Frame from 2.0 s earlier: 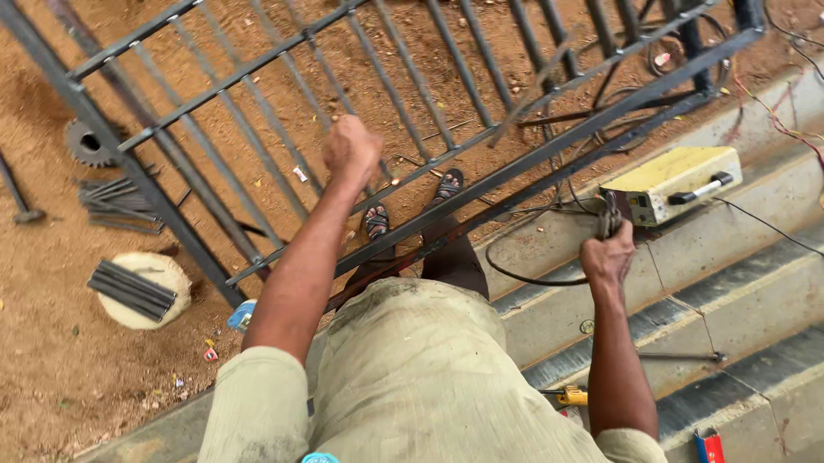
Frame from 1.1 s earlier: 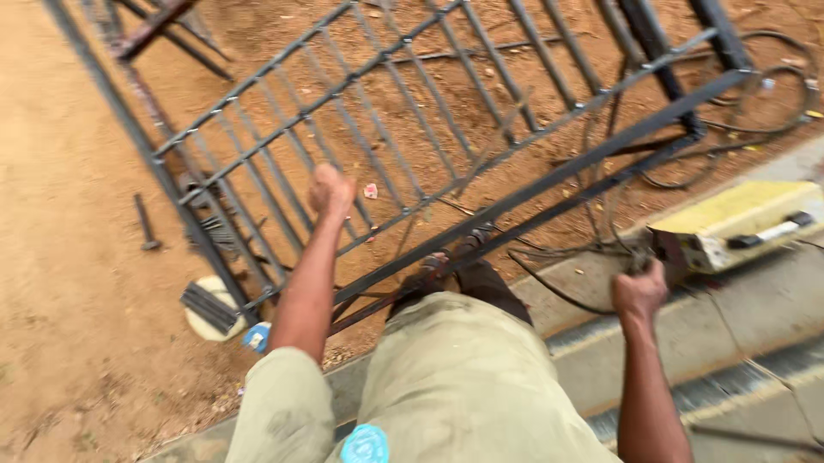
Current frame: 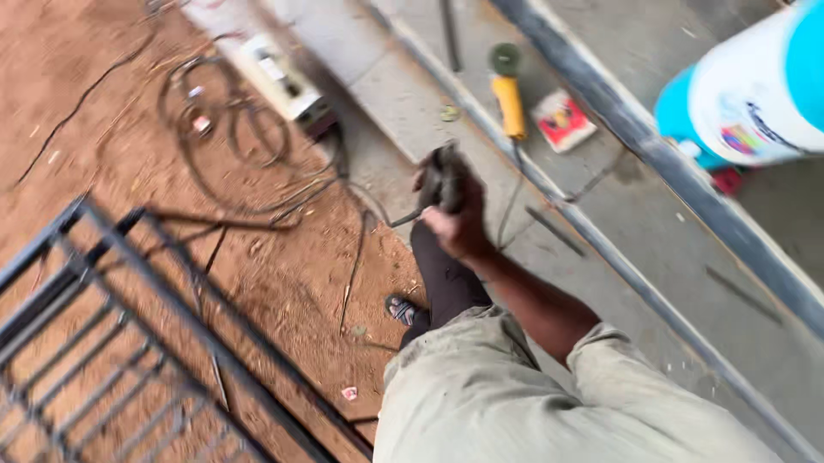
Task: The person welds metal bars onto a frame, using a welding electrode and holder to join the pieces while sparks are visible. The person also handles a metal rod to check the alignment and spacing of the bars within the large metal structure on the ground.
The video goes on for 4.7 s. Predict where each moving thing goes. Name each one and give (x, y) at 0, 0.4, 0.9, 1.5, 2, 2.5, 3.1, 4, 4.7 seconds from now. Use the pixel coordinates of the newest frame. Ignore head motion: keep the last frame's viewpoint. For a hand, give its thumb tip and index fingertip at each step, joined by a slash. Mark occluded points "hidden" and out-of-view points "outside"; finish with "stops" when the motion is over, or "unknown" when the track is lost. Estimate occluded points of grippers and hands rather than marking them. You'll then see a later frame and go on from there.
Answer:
black welding electrode holder: (443, 180) (552, 301) (550, 348) (541, 340) (532, 332) (533, 279) (489, 424) (492, 434) (473, 415)
thin light-grey welding electrode: hidden hidden hidden (526, 23) (379, 216) (409, 449) outside outside outside
left hand: (304, 331)/(305, 337) (309, 272)/(317, 284) (534, 42)/(530, 44) (527, 22)/(521, 34) (372, 229)/(368, 220) (426, 459)/(440, 448) outside outside outside
right hand: (438, 210)/(433, 168) (536, 306)/(548, 288) (536, 320)/(545, 307) (526, 310)/(529, 300) (520, 311)/(521, 302) (514, 323)/(510, 315) (483, 442)/(485, 426) (478, 449)/(486, 437) (476, 438)/(476, 417)

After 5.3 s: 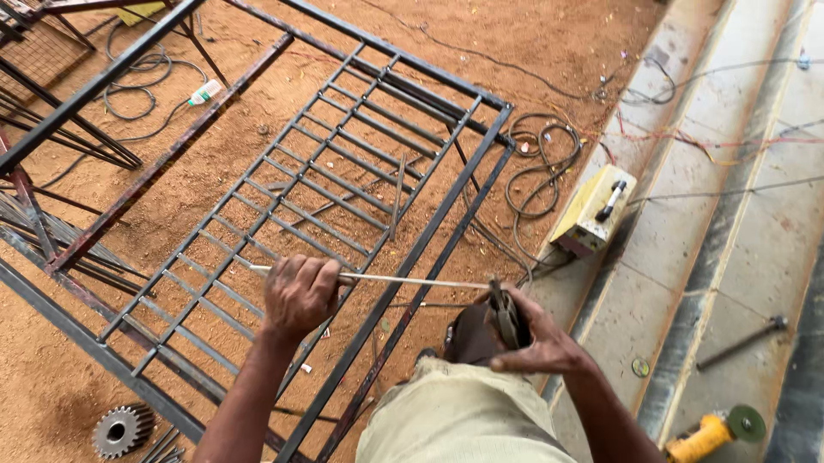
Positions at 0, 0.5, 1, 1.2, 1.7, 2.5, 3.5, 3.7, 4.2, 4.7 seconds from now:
black welding electrode holder: (506, 319) (493, 296) (546, 250) (600, 194) (601, 187) (528, 239) (444, 236) (444, 229) (446, 231) (448, 236)
thin light-grey welding electrode: (372, 277) (360, 253) (424, 240) (507, 121) (511, 108) (428, 180) (365, 226) (364, 218) (364, 218) (368, 225)
left hand: (340, 267)/(335, 262) (315, 249)/(316, 243) (388, 254)/(358, 224) (350, 276)/(337, 276) (365, 275)/(367, 289) (356, 282)/(352, 292) (365, 281)/(360, 291) (399, 298)/(380, 308) (411, 313)/(399, 316) (392, 295)/(387, 303)
right hand: (492, 366)/(482, 297) (485, 339)/(474, 287) (547, 285)/(526, 237) (580, 198)/(597, 154) (575, 195)/(601, 157) (507, 261)/(516, 220) (442, 271)/(432, 226) (439, 266)/(434, 222) (440, 266)/(434, 222) (445, 269)/(436, 225)

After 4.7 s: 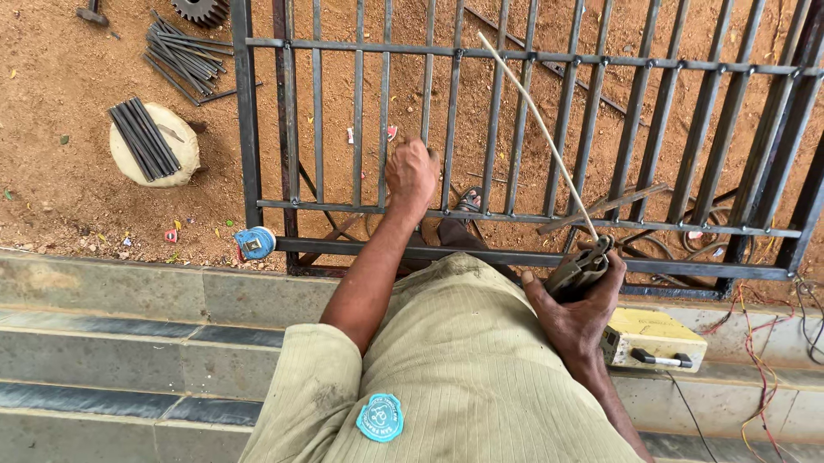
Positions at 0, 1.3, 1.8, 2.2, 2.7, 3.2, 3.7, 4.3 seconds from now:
black welding electrode holder: (579, 270) (534, 266) (538, 263) (538, 267) (539, 268) (543, 261) stops
thin light-grey welding electrode: (546, 131) (494, 142) (503, 147) (503, 151) (498, 154) (501, 148) (503, 152) (500, 145)
left hand: (431, 151)/(418, 150) (435, 135)/(426, 144) (438, 133)/(429, 141) (441, 135)/(431, 142) (446, 142)/(431, 149) (440, 138)/(434, 141) (442, 139)/(428, 127) (442, 131)/(434, 126)
right hand: (530, 275)/(587, 246) (493, 272)/(548, 236) (493, 273)/(558, 230) (494, 278)/(557, 234) (499, 280)/(553, 239) (504, 274)/(561, 231) (503, 277)/(561, 232) (503, 269)/(553, 227)

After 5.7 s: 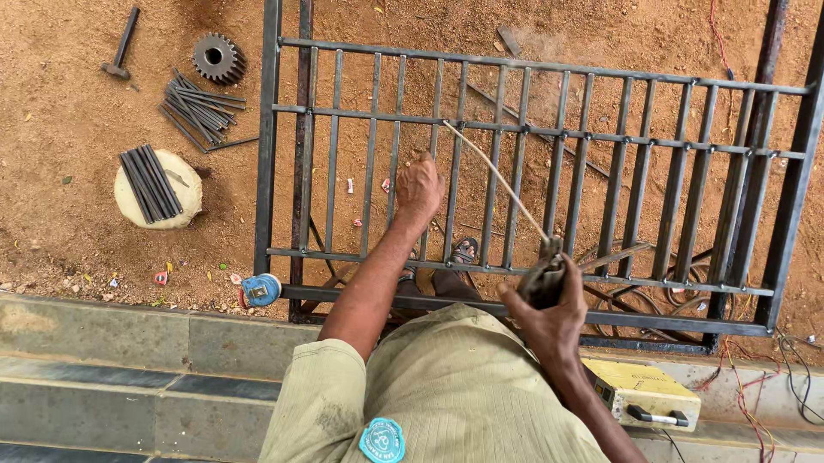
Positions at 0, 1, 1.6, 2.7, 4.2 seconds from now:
black welding electrode holder: (545, 277) (521, 288) (522, 286) (516, 290) (518, 292)
thin light-grey welding electrode: (500, 176) (484, 185) stops
right hand: (507, 286)/(548, 258) (490, 297)/(533, 260) (489, 296)/(530, 259) (486, 300)/(523, 261) (489, 300)/(526, 264)

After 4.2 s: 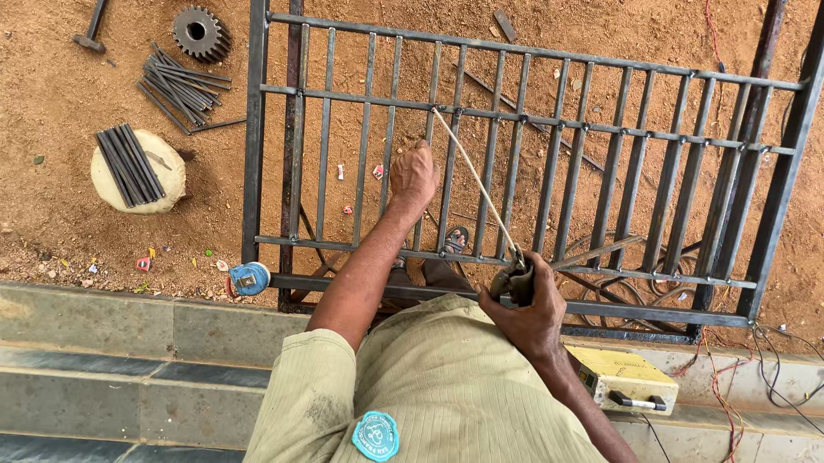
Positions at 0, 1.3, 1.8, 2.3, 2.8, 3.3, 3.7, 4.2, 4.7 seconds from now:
black welding electrode holder: (514, 280) (521, 275) (532, 281) (545, 281) (558, 279) (562, 277) (572, 297) (557, 353) (518, 398)
thin light-grey welding electrode: (478, 176) (483, 172) (508, 161) (525, 166) (549, 161) (552, 165) (577, 179) (589, 241) (515, 281)
left hand: (430, 162)/(421, 150) (429, 162)/(419, 151) (426, 162)/(416, 150) (422, 159)/(415, 148) (404, 170)/(398, 154) (396, 206)/(398, 204) (406, 192)/(399, 172) (422, 162)/(444, 149) (423, 156)/(430, 158)
right hand: (484, 289)/(522, 253) (485, 284)/(529, 250) (494, 281)/(538, 255) (506, 284)/(557, 260) (517, 282)/(576, 260) (524, 284)/(577, 257) (532, 291)/(590, 276) (518, 337)/(574, 336) (482, 389)/(533, 376)

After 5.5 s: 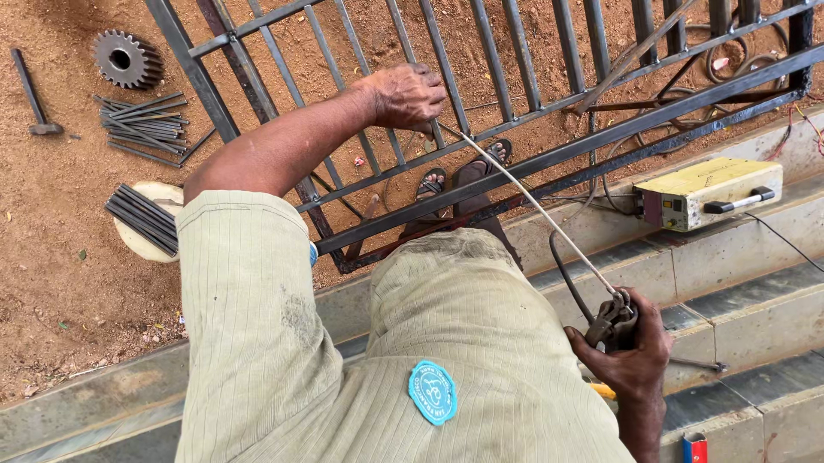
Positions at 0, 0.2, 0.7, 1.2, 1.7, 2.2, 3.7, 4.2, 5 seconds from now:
thin light-grey welding electrode: (533, 201) (539, 213) (538, 219) (530, 219) (529, 217) (530, 217) (540, 241) (531, 217) (530, 217)
left hand: (434, 136)/(418, 105) (426, 118)/(414, 105) (423, 109)/(424, 102) (430, 107)/(426, 103) (434, 108)/(427, 104) (434, 108)/(428, 104) (436, 143)/(430, 141) (429, 106)/(421, 108) (434, 108)/(422, 107)
right hand: (570, 329)/(621, 289) (571, 332)/(619, 290) (570, 335)/(618, 292) (565, 333)/(609, 289) (565, 332)/(608, 289) (562, 332)/(607, 289) (574, 292)/(620, 258) (563, 328)/(607, 289) (563, 325)/(603, 287)

